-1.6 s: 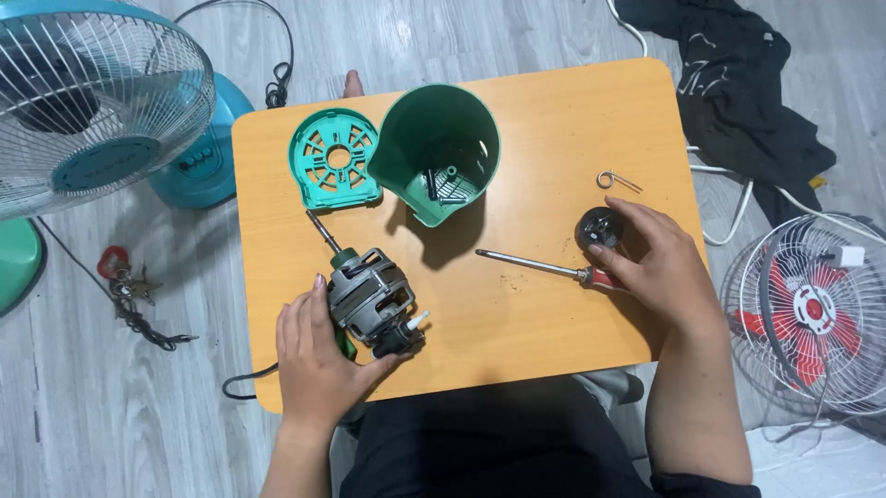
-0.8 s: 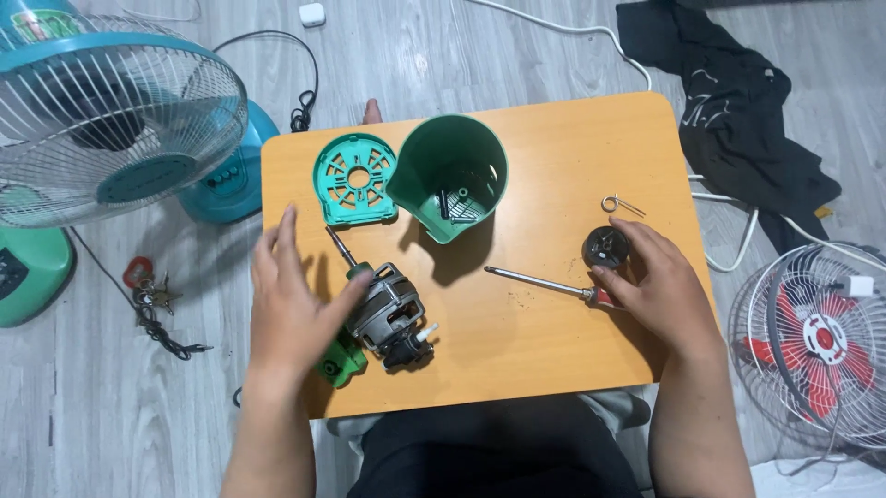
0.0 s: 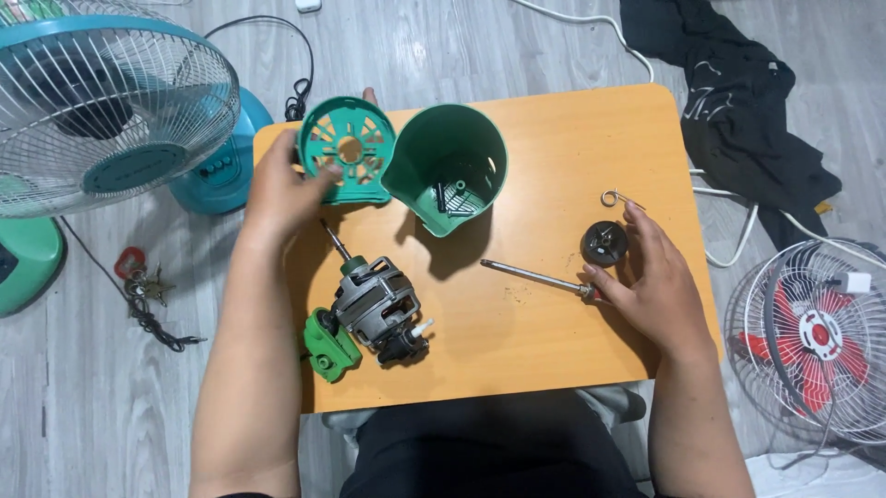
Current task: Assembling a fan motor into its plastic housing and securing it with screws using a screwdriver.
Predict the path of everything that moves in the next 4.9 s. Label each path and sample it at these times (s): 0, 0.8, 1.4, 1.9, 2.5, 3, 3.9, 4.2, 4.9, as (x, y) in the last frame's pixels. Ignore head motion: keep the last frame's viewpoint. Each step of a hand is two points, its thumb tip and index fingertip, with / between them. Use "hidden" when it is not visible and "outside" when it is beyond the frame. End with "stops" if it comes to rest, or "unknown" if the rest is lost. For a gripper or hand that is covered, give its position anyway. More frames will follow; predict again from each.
teal slotted plastic motor cover: (347, 149) (295, 218) (295, 219) (316, 237) (318, 280) (319, 277) (349, 315) (351, 304) (351, 330)
metal fan motor with green bracket and cord: (377, 304) (377, 304) (375, 311) (378, 335) (381, 368) (399, 392) (396, 370) (395, 355) (393, 374)
left hand: (340, 173)/(318, 149) (276, 224)/(274, 203) (283, 229)/(282, 198) (297, 247)/(307, 216) (299, 299)/(305, 258) (303, 296)/(305, 263) (371, 425)/(344, 315) (361, 405)/(346, 303) (364, 398)/(352, 335)
right hand: (585, 273)/(629, 203) (395, 367)/(405, 278) (372, 371)/(369, 310) (378, 392)/(380, 339) (395, 429)/(374, 342) (418, 458)/(393, 378) (406, 421)/(402, 366) (399, 405)/(393, 363) (395, 386)/(386, 355)

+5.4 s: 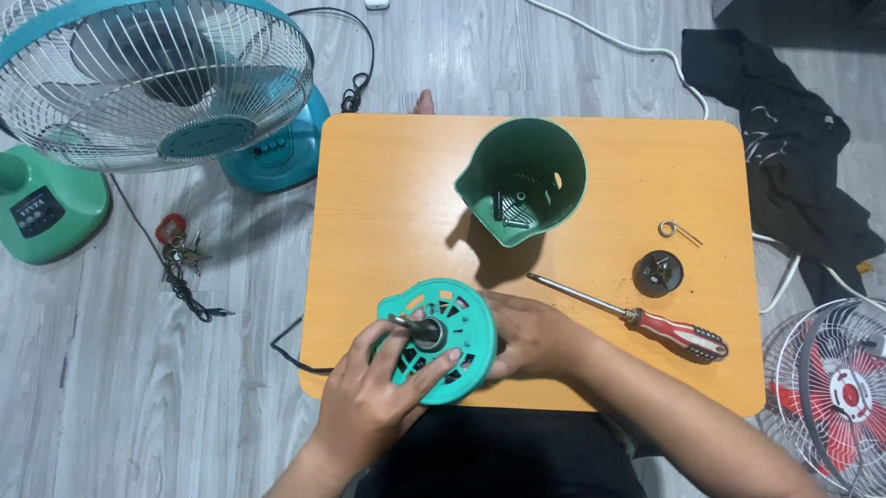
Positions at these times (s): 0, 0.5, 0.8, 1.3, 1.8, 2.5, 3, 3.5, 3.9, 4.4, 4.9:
teal slotted plastic motor cover: (438, 340) (460, 348) (468, 357) (467, 372) (466, 374) (461, 367) (471, 355) (475, 356) (467, 355) (459, 356) (451, 344)
metal fan motor with green bracket and cord: (436, 349) (456, 352) (465, 361) (466, 376) (464, 378) (460, 373) (469, 361) (474, 363) (465, 359) (457, 361) (450, 348)
screwdriver with red and white handle: (633, 318) (633, 318) (633, 318) (633, 318) (633, 318) (633, 318) (633, 318) (633, 318) (633, 318) (628, 304) (776, 333)
left hand: (435, 386)/(456, 351) (456, 382)/(484, 360) (461, 410)/(464, 376) (447, 422)/(402, 323) (449, 434)/(403, 329) (447, 428)/(402, 322) (457, 417)/(407, 312) (466, 414)/(411, 307) (467, 410)/(409, 300) (433, 368)/(386, 300) (429, 363)/(366, 294)
right hand: (471, 372)/(464, 367) (522, 415)/(528, 305) (484, 431)/(486, 329) (486, 447)/(486, 330) (489, 446)/(481, 329) (484, 435)/(489, 330) (494, 425)/(500, 315) (504, 429)/(513, 315) (539, 409)/(553, 290) (674, 344)/(689, 307) (875, 382)/outside

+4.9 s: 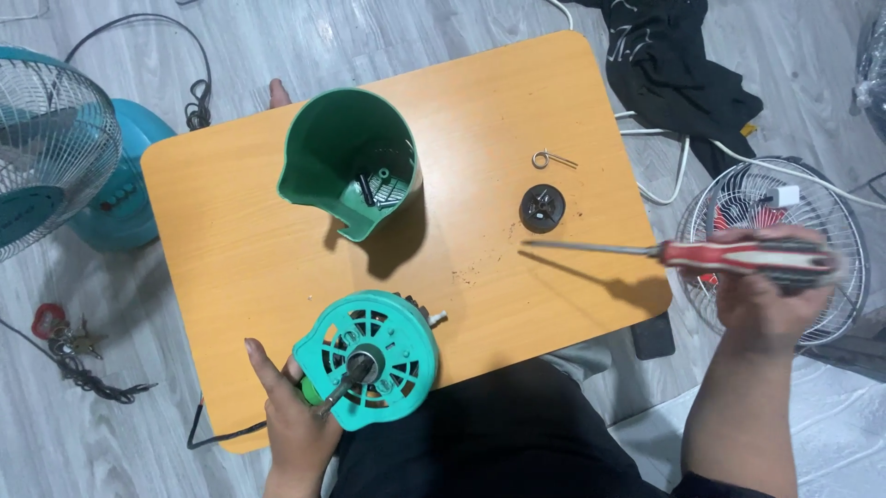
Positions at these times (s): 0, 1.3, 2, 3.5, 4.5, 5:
teal slotted plastic motor cover: (365, 360) (365, 333) (406, 363) (430, 354) (439, 342) (439, 342)
metal fan motor with green bracket and cord: (365, 364) (361, 339) (403, 318) (408, 301) stops
screwdriver with red and white handle: (664, 252) (689, 228) (667, 219) (688, 354) (633, 387) (623, 363)
small silver screw: hidden hidden hidden (459, 342) (382, 378) (382, 357)
left hand: (350, 384)/(248, 345) (332, 384)/(230, 357) (341, 370)/(306, 364) (469, 378)/(438, 321) (367, 372)/(368, 359) (369, 354)/(365, 342)
right hand: (752, 278)/(773, 234) (781, 256)/(833, 224) (752, 245)/(797, 212) (864, 436)/(847, 322) (796, 468)/(719, 352) (776, 445)/(766, 325)

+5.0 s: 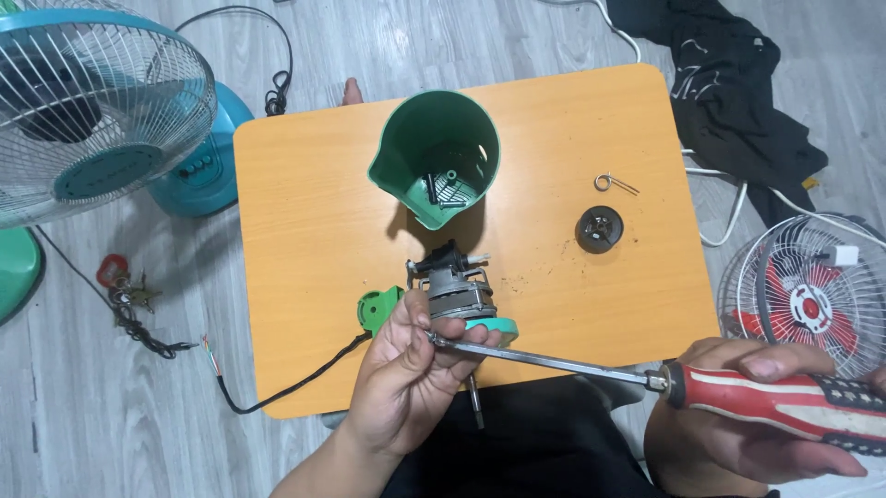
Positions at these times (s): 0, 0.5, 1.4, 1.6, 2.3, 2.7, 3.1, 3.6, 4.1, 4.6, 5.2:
teal slotted plastic motor cover: (487, 329) (487, 329) (487, 329) (487, 329) (487, 329) (448, 348) (460, 352) (476, 351) (480, 354) (470, 358) (465, 361)
metal fan motor with green bracket and cord: (457, 290) (457, 290) (457, 290) (457, 290) (457, 290) (449, 307) (455, 309) (468, 307) (466, 310) (461, 313) (456, 315)
screwdriver with red and white handle: (669, 383) (665, 378) (686, 367) (693, 362) (761, 356) (756, 356) (729, 349) (710, 341) (691, 327) (678, 320) (672, 318)
small silver screw: (433, 339) (443, 330) (441, 355) (445, 364) (534, 351) (535, 351) (516, 356) (503, 354) (491, 334) (495, 323) (492, 321)
left hand: (424, 333)/(420, 322) (425, 324)/(426, 316) (416, 361)/(437, 333) (386, 387)/(434, 316) (448, 375)/(422, 321) (439, 378)/(401, 285) (421, 377)/(413, 284) (447, 392)/(426, 283) (442, 400)/(429, 303) (435, 394)/(416, 289) (426, 393)/(392, 278)
right hand: (833, 483)/(829, 361) (830, 467)/(777, 383) (832, 404)/(841, 340) (835, 390)/(841, 323) (873, 387)/(884, 314) (868, 388)/(869, 318) (858, 373)/(853, 310) (841, 357)/(833, 298) (813, 342)/(809, 290) (791, 337)/(793, 283) (783, 331)/(779, 280)

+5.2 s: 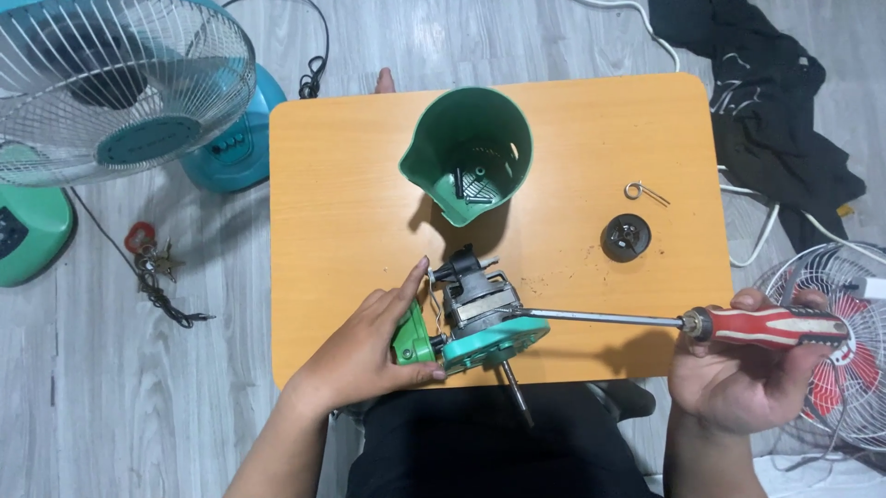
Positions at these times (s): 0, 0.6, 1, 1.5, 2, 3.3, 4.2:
teal slotted plastic motor cover: (494, 343) (479, 344) (550, 336) (550, 343) (526, 367) (449, 332) (448, 335)
metal fan motor with green bracket and cord: (482, 302) (470, 305) (489, 299) (489, 303) (470, 377) (472, 345) (480, 346)
screwdriver with red and white handle: (696, 324) (689, 323) (695, 318) (699, 314) (743, 319) (684, 310) (665, 335)
small silver screw: (512, 313) (494, 318) (504, 310) (512, 306) (533, 312) (472, 350) (467, 339)
left hand: (444, 377)/(418, 261) (451, 378)/(437, 279) (483, 364)/(522, 313) (481, 363)/(509, 305) (453, 406)/(477, 289) (454, 374)/(483, 275) (465, 374)/(487, 281)
right hand: (811, 344)/(812, 293) (803, 335)/(809, 287) (816, 338)/(819, 291) (826, 335)/(828, 289) (874, 342)/(875, 286) (847, 310)/(766, 297) (820, 380)/(769, 295)

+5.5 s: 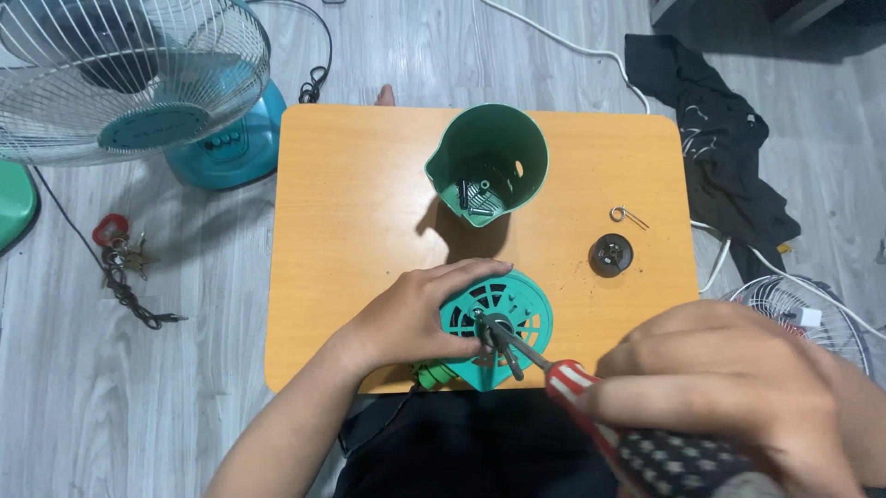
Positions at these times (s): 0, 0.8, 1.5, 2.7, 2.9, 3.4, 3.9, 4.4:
teal slotted plastic motor cover: (496, 326) (488, 308) (448, 303) (429, 296) hidden hidden hidden (492, 283)
screwdriver with red and white handle: (562, 378) (485, 396) (476, 441) (470, 458) (482, 448) (511, 424) (473, 455) (440, 482)
left hand: (475, 353)/(504, 268) (463, 340)/(498, 262) (467, 341)/(494, 265) (460, 320)/(479, 273) (456, 333)/(472, 287) (451, 332)/(473, 284) (470, 329)/(480, 293) (470, 334)/(502, 264)
right hand: (619, 470)/(594, 414) (528, 492)/(497, 457) (461, 496)/outside outside/(389, 496) outside/(395, 453) outside/(411, 462) outside/(422, 477) (442, 486)/(443, 426)

